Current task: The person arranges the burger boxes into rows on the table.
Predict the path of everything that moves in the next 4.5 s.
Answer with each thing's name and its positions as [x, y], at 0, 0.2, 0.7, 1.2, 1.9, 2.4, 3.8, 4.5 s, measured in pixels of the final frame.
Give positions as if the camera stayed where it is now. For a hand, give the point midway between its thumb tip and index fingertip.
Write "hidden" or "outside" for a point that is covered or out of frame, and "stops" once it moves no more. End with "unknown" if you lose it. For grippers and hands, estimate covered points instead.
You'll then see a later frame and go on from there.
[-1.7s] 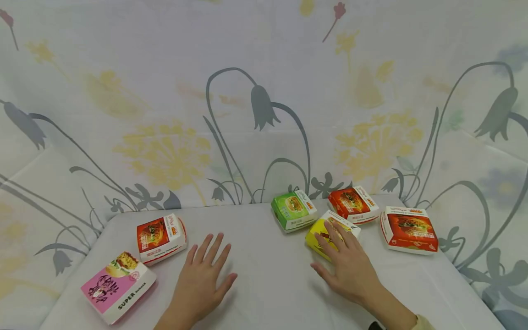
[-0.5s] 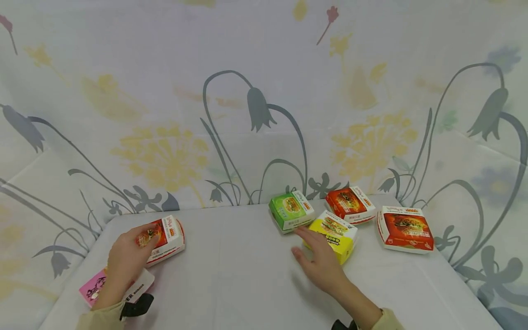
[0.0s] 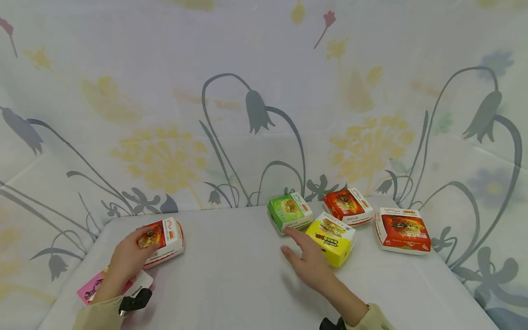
red and white burger box: [161, 241] [163, 241] [174, 241] [189, 243] [205, 245] [211, 243] [217, 239] [215, 234]
left hand: [162, 236] [164, 236] [174, 237] [188, 240] [204, 242] [210, 240] [216, 236] [205, 232]
right hand: [283, 237] [278, 237] [272, 236] [265, 235] [256, 235] [242, 231] [230, 222] [232, 223]

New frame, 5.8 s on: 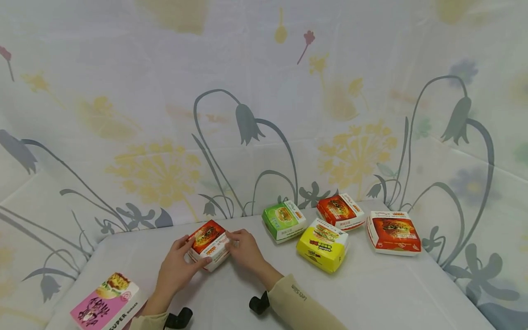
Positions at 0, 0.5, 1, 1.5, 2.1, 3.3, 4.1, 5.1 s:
pink burger box: [106, 303] [106, 303] [106, 303] [106, 303] [106, 303] [106, 303] [113, 306] [167, 300]
left hand: [205, 246] [205, 245] [205, 244] [204, 243] [202, 242] [170, 249] [119, 289] [177, 284]
right hand: [229, 238] [226, 240] [223, 242] [224, 242] [224, 240] [232, 237] [239, 242] [234, 256]

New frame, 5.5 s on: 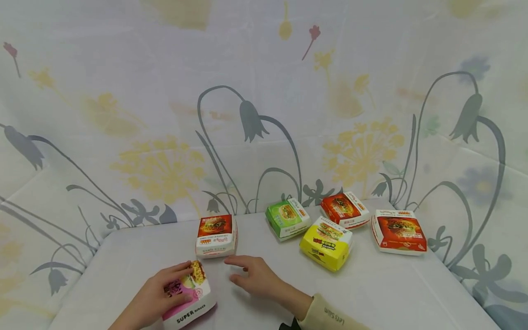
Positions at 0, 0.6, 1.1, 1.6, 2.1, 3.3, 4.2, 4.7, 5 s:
pink burger box: [186, 294] [204, 296] [207, 295] [206, 288] [205, 288] [208, 289] [210, 286] [211, 281] [211, 281]
left hand: [199, 281] [217, 282] [219, 282] [209, 283] [205, 290] [207, 283] [213, 284] [215, 279] [215, 279]
right hand: [230, 268] [222, 269] [223, 268] [224, 269] [221, 276] [222, 277] [226, 272] stops

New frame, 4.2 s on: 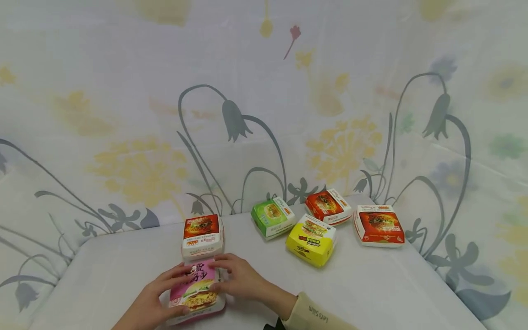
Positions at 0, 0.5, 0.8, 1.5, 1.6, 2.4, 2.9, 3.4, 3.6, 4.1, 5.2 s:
green burger box: [273, 217] [273, 217] [273, 217] [273, 217] [273, 217] [273, 217] [272, 218] [270, 218] [267, 219] [264, 220] [256, 224]
left hand: [199, 288] [201, 282] [200, 283] [201, 282] [201, 282] [201, 282] [201, 283] [203, 283] [202, 283] [200, 278] [246, 223]
right hand: [211, 274] [214, 273] [213, 273] [215, 274] [216, 272] [263, 210] [280, 200] [279, 209] [278, 209] [277, 212] [268, 219]

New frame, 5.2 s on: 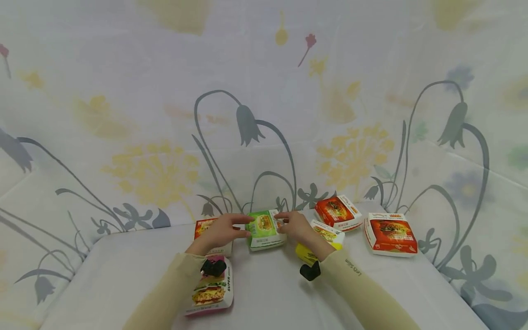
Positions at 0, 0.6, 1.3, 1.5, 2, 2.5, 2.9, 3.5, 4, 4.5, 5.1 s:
right hand: [278, 223] [277, 225] [279, 220] [278, 218] [276, 223] [277, 223] [276, 226] [274, 226] [275, 230] [277, 227] [303, 221]

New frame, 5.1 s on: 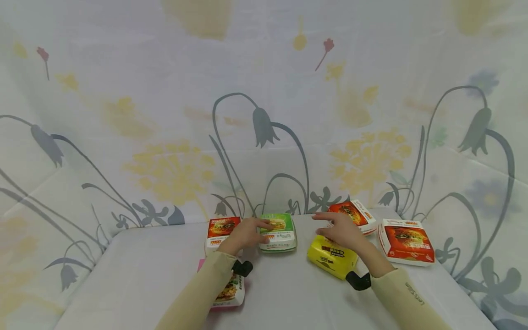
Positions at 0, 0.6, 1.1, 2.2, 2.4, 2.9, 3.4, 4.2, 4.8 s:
yellow burger box: [332, 252] [333, 251] [333, 254] [315, 268] [309, 271] [300, 275] [296, 277] [292, 279] [292, 280]
left hand: [274, 235] [274, 235] [274, 235] [275, 234] [275, 233] [273, 231] [274, 243] [286, 271] [291, 281]
right hand: [316, 224] [343, 237] [343, 243] [325, 258] [320, 261] [311, 265] [308, 269] stops

